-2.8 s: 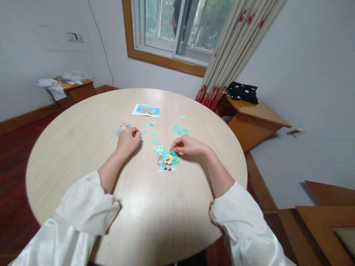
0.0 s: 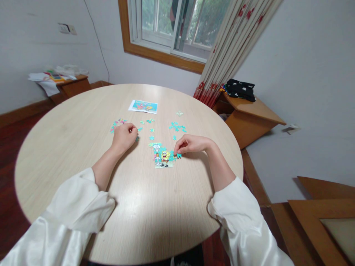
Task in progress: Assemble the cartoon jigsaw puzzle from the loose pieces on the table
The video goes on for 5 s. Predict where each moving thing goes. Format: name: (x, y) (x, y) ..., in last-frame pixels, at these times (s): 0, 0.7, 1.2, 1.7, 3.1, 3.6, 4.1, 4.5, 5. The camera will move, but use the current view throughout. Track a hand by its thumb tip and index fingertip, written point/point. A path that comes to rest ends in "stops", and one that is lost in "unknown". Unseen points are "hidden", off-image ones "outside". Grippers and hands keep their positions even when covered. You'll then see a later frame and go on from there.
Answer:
teal jigsaw piece: (179, 156) (179, 157) (179, 155) (179, 154) (177, 158) (177, 160) (177, 161) (173, 145) (176, 152)
right hand: (177, 155)/(175, 156) (177, 155)/(178, 155) (179, 154)/(176, 156) (179, 155)/(176, 154) (177, 162)/(179, 156) (179, 162)/(173, 159) (179, 164)/(175, 160) (174, 144)/(168, 146) (179, 152)/(176, 152)

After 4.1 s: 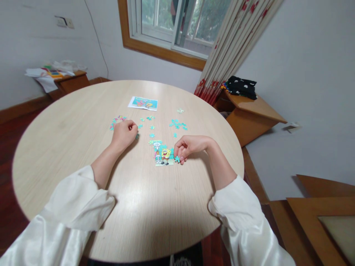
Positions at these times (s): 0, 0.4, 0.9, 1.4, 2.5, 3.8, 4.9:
teal jigsaw piece: (177, 159) (174, 143) (176, 150) (175, 149) hidden hidden hidden
left hand: (134, 127)/(137, 131) (133, 127)/(137, 131) (134, 128)/(137, 131) (134, 128)/(137, 131) (124, 122)/(129, 125) (89, 114)/(93, 113) (97, 117)/(101, 115)
right hand: (180, 162)/(176, 158) (174, 141)/(168, 144) (180, 150)/(176, 150) (178, 148)/(176, 147) (175, 132)/(172, 133) (171, 141)/(169, 144) (184, 131)/(179, 133)

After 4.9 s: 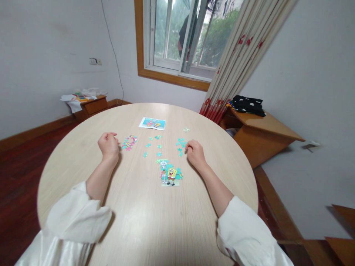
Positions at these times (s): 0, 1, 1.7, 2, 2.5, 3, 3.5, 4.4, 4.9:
left hand: (112, 137)/(116, 135) (133, 138)/(135, 140) (140, 143)/(143, 145) (139, 142)/(142, 145) (139, 144)/(143, 145) (148, 149)/(150, 152) (152, 154)/(153, 158) (161, 170)/(164, 176) (162, 172)/(165, 179)
right hand: (190, 150)/(185, 152) (195, 148)/(187, 143) (195, 149)/(188, 142) (195, 150)/(188, 143) (195, 150)/(188, 143) (194, 150)/(188, 143) (193, 152)/(186, 145) stops

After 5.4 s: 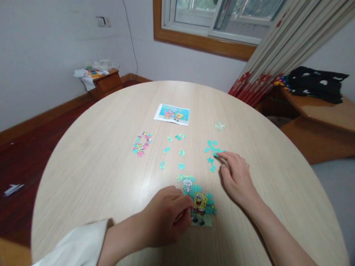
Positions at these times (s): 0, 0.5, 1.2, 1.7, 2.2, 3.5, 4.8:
left hand: (186, 206)/(188, 218) (177, 188)/(181, 197) (167, 174)/(170, 179) (168, 169)/(171, 161) (149, 163)/(157, 156) (137, 151)/(144, 146) (139, 142)/(140, 138)
right hand: (224, 165)/(215, 156) (223, 165)/(214, 156) (222, 164)/(212, 155) (206, 171)/(193, 166) (207, 169)/(194, 163) (205, 169)/(194, 163) (208, 167)/(197, 162)

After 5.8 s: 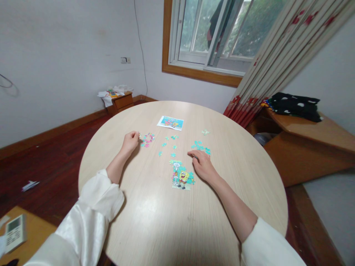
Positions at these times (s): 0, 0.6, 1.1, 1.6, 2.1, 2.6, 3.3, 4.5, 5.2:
pale multicolored jigsaw piece: (139, 139) (155, 150) (155, 162) (152, 162) hidden hidden hidden hidden hidden
teal and light green jigsaw piece: (160, 154) (160, 154) (160, 154) (160, 154) (160, 154) (165, 157) (167, 161) (168, 162) (170, 162)
left hand: (139, 132)/(138, 139) (157, 148)/(157, 147) (158, 161)/(157, 161) (158, 158)/(156, 159) (159, 156)/(162, 153) (166, 159)/(166, 157) (168, 164)/(168, 162) (169, 165)/(170, 161) (164, 161)/(169, 166)
right hand: (195, 158)/(186, 155) (194, 157)/(186, 155) (194, 157)/(187, 155) (194, 157)/(187, 155) (195, 158)/(187, 155) (194, 158)/(186, 155) (194, 158)/(186, 155) (183, 168)/(175, 167) (183, 168)/(175, 167)

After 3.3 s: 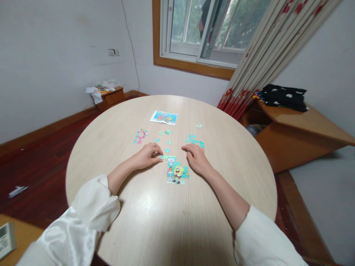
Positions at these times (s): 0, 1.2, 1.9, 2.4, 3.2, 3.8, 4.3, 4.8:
right hand: (188, 152)/(180, 150) (178, 163)/(169, 162) (178, 163)/(169, 162) (178, 163)/(169, 162) (176, 163)/(168, 160) (170, 165)/(165, 159) stops

